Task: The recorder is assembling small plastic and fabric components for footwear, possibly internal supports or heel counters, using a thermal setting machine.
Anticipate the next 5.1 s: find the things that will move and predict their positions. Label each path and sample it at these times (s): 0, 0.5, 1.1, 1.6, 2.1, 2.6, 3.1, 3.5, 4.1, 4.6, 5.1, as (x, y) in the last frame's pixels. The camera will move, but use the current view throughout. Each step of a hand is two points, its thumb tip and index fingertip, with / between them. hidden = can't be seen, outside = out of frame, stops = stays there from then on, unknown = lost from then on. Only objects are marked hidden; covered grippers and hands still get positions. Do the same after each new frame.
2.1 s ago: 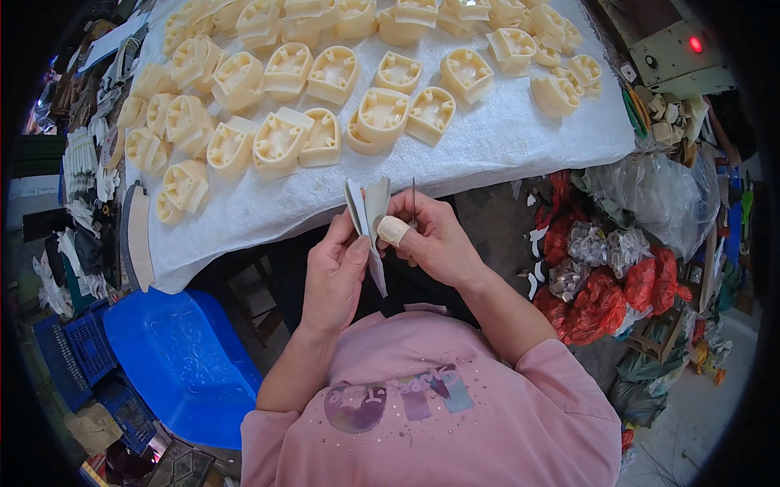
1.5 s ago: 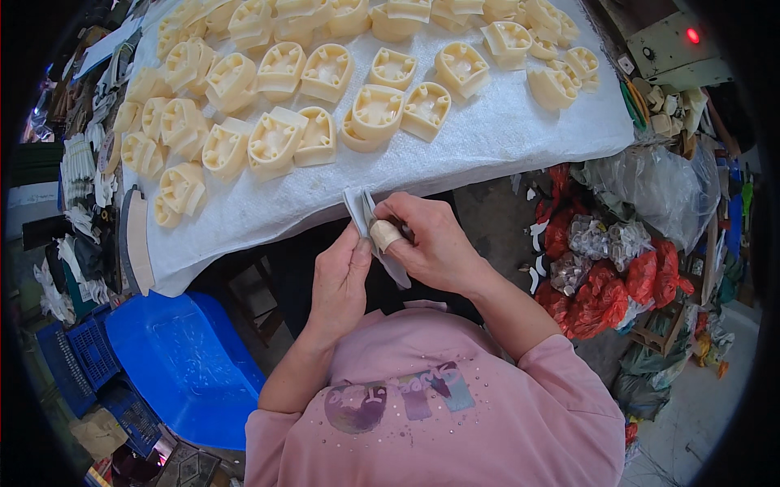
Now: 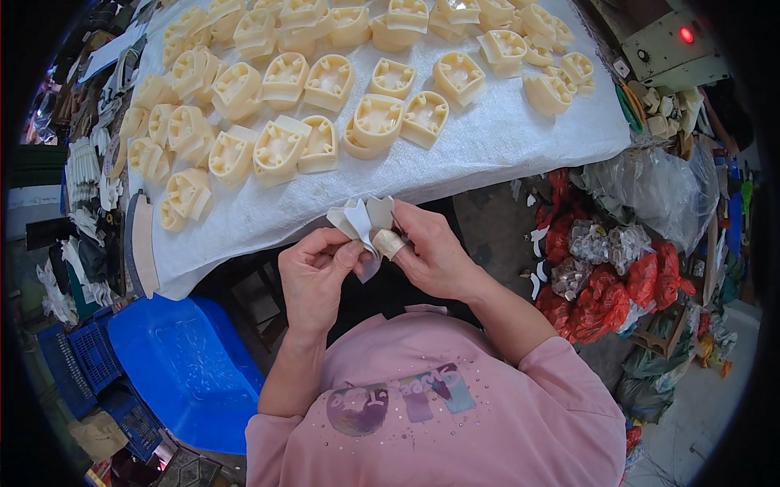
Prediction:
white curved fabric strip: (357, 228) (360, 230) (343, 225) (354, 233) (356, 230) (363, 238) (366, 238) (368, 236) (371, 239) stops
white curved fabric strip: (377, 220) (374, 223) (376, 224) (366, 236) (367, 234) (371, 238) (373, 238) (374, 239) (378, 240) stops
awl with wooden handle: (400, 226) (399, 224) (412, 212) (402, 233) (404, 232) (407, 235) (406, 234) (408, 235) (415, 235) stops
left hand: (360, 246)/(360, 236) (357, 244)/(356, 239) (340, 237)/(340, 226) (350, 237)/(353, 222) (348, 237)/(351, 221) (354, 240)/(356, 226) (362, 246)/(359, 230) (362, 242)/(361, 223) (369, 245)/(366, 231) stops
right hand: (380, 240)/(388, 234) (380, 244)/(387, 236) (384, 225)/(376, 229) (379, 247)/(376, 237) (382, 254)/(372, 242) (385, 250)/(382, 245) (385, 251)/(382, 243) (387, 252)/(386, 244) (389, 256)/(388, 250) stops

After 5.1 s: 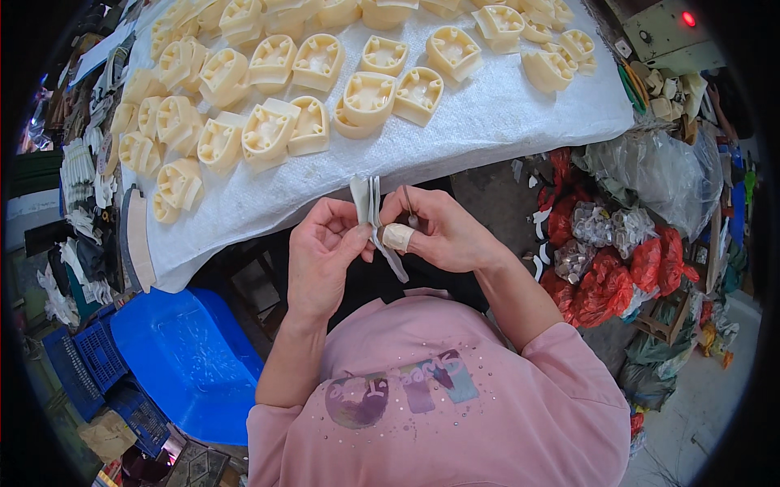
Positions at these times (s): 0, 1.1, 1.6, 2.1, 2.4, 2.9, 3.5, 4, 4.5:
white curved fabric strip: (369, 222) (375, 222) (373, 223) (374, 224) (378, 225) (379, 228) (381, 231) stops
white curved fabric strip: (377, 223) (379, 222) (387, 214) (384, 218) (388, 212) (390, 213) (390, 216) stops
right hand: (387, 237)/(386, 231) (390, 238)/(393, 226) (394, 228)/(395, 218) (393, 228)/(389, 213) (392, 233)/(392, 221) (397, 233)/(391, 225) (394, 236)/(391, 227) (396, 239)/(395, 235) (391, 234)/(391, 235)

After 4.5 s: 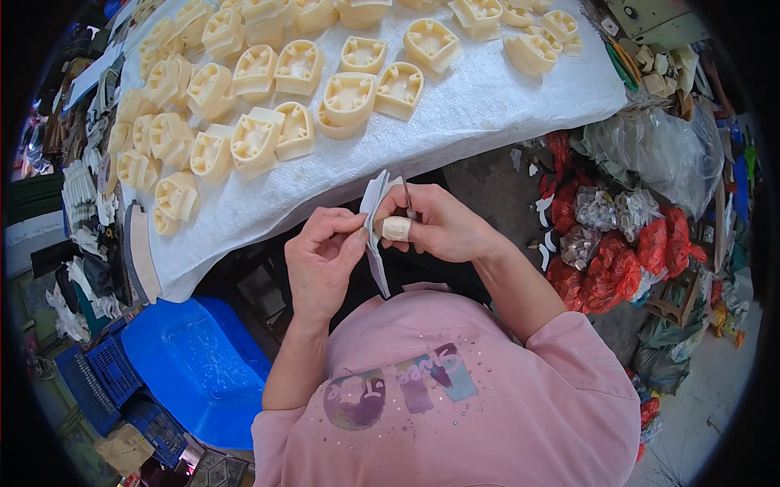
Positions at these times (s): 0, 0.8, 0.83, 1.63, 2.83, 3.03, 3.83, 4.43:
white curved fabric strip: (372, 231) (371, 235) (371, 235) (372, 229) (374, 228) (375, 230) (377, 235) (317, 215)
white curved fabric strip: (379, 217) (378, 223) (378, 224) (379, 216) (381, 218) (383, 217) (387, 225) (397, 202)
awl with wooden handle: (411, 213) (412, 221) (412, 221) (412, 215) (408, 217) (409, 216) (400, 218) (433, 219)
left hand: (365, 236)/(366, 221) (366, 239)/(367, 224) (366, 238)/(367, 224) (367, 235)/(367, 221) (369, 232)/(369, 218) (366, 231)/(368, 217) (367, 229)/(371, 224) (295, 216)/(299, 205)
right hand: (382, 230)/(382, 232) (379, 236)/(382, 234) (380, 235)/(381, 234) (382, 234)/(383, 229) (388, 228)/(389, 217) (389, 226)/(387, 214) (394, 230)/(390, 219) (420, 195)/(416, 184)

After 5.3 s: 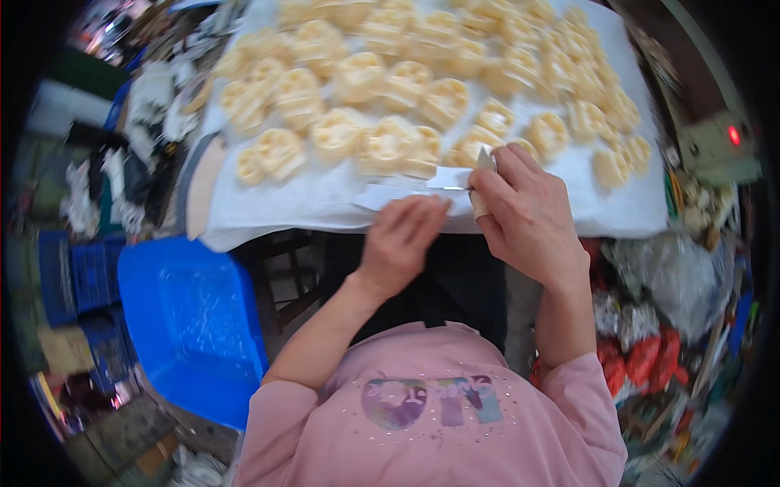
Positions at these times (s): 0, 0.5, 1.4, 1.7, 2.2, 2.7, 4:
white curved fabric strip: (396, 197) (379, 206) (388, 212) stops
white curved fabric strip: (457, 180) (406, 195) (413, 199) stops
awl with wooden handle: (463, 189) (447, 223) (478, 218) (488, 236) (446, 277) (385, 242) (430, 280)
beige curved fabric strip: (202, 189) (202, 189) (217, 173) (220, 174) (219, 180) (364, 234) (372, 269)
beige curved fabric strip: hidden hidden hidden hidden hidden (369, 234) (375, 268)
left hand: (424, 229)/(441, 204) (423, 248)/(432, 227) (228, 186)/(204, 170) (231, 186)/(212, 170) (232, 194)/(226, 188) (363, 245)/(383, 234) (393, 288)/(383, 282)
right hand: (491, 205)/(490, 194) (464, 226)/(440, 201) (497, 222)/(483, 198) (487, 227)/(485, 211) (441, 283)/(417, 242) (421, 262)/(388, 242) (400, 293)/(401, 248)

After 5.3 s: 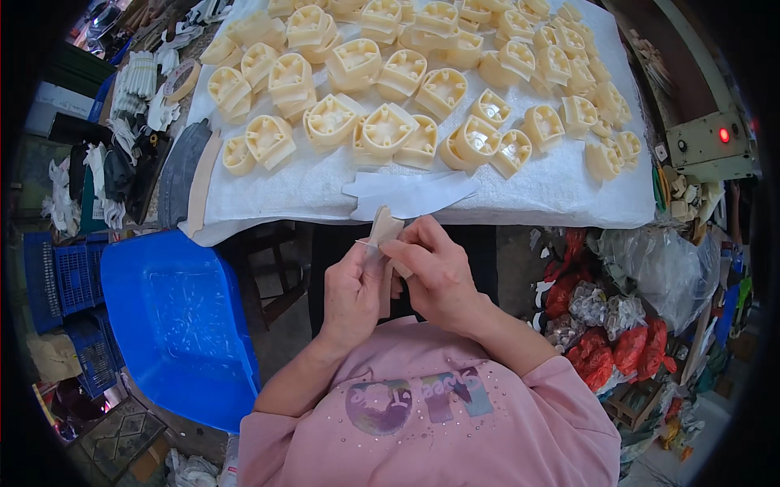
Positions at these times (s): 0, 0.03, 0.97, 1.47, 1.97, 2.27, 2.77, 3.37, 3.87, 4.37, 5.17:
awl with wooden handle: (378, 247) (378, 247) (543, 239) (520, 272) (561, 188) (448, 248) (432, 224) (432, 217) (504, 161) (351, 103) (283, 195)
beige curved fabric strip: (383, 253) (383, 253) (475, 293) (504, 307) (476, 264) (409, 228) (382, 223) (393, 234) (259, 205) (287, 175) (253, 175)
beige curved fabric strip: (386, 253) (387, 253) (474, 294) (504, 308) (475, 266) (409, 230) (386, 221) (401, 230) (448, 184) (334, 98) (276, 184)
stack of beige curved fabric strips: (201, 183) (201, 183) (201, 183) (201, 183) (201, 183) (201, 183) (201, 183) (201, 183) (201, 183) (201, 183) (209, 163)
clear plastic film: (370, 250) (371, 250) (515, 231) hidden hidden hidden hidden hidden hidden hidden hidden
left hand: (383, 250)/(391, 242) (386, 253)/(395, 244) (455, 289)/(463, 286) (495, 306)/(489, 306) (461, 269)/(467, 261) (402, 226)/(409, 202) (375, 226)/(378, 213) (380, 226)/(386, 219) (220, 210)/(223, 197) (294, 200)/(297, 184) (218, 180)/(206, 165)
right hand: (409, 267)/(386, 247) (408, 268)/(386, 248) (541, 253)/(540, 243) (540, 292)/(539, 275) (551, 206)/(531, 207) (416, 243)/(420, 219) (390, 237)/(387, 214) (397, 231)/(397, 216) (476, 160)/(471, 154) (362, 123)/(349, 100) (302, 194)/(293, 185)

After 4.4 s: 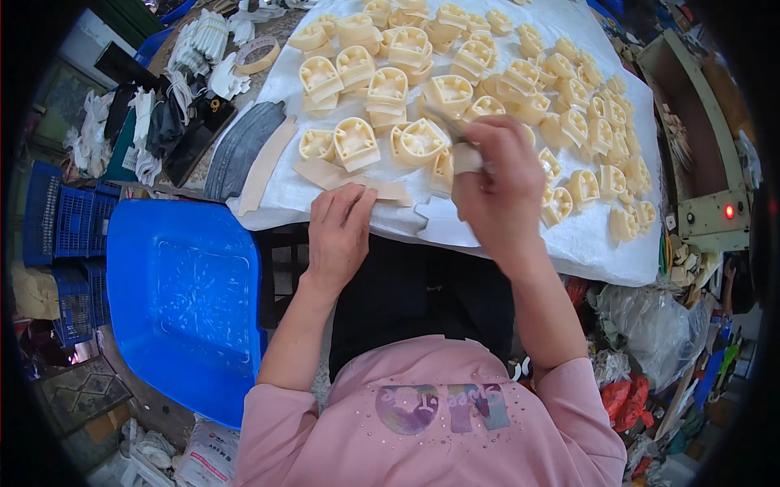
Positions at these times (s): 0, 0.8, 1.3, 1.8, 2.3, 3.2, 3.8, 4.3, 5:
awl with wooden handle: (461, 140) (349, 203) (358, 193) (431, 224) (416, 246) (434, 262) (445, 273) (426, 263) (451, 271)
beige curved fabric strip: (351, 184) (319, 175) stops
beige curved fabric strip: (451, 131) (347, 190) (345, 189) (369, 192) stops
stack of beige curved fabric strips: (263, 166) (274, 150) (279, 155) (302, 165) (427, 246) (461, 298) (387, 243) (432, 279) (438, 269)
clear plastic film: hidden hidden hidden hidden hidden (489, 287) (435, 260) (434, 267) (455, 323)
left hand: (358, 209)/(368, 196) (278, 170)/(269, 151) (280, 174)/(267, 152) (299, 184)/(301, 184) (422, 255)/(435, 249) (445, 297)/(456, 289) (391, 242)/(402, 223) (430, 273)/(440, 263) (431, 271)/(444, 257)
right hand: (463, 159)/(462, 137) (370, 207)/(363, 196) (379, 201)/(364, 182) (449, 243)/(411, 205) (444, 274)/(428, 248) (477, 309)/(482, 292) (446, 294)/(443, 265) (451, 289)/(438, 268) (464, 290)/(455, 262)

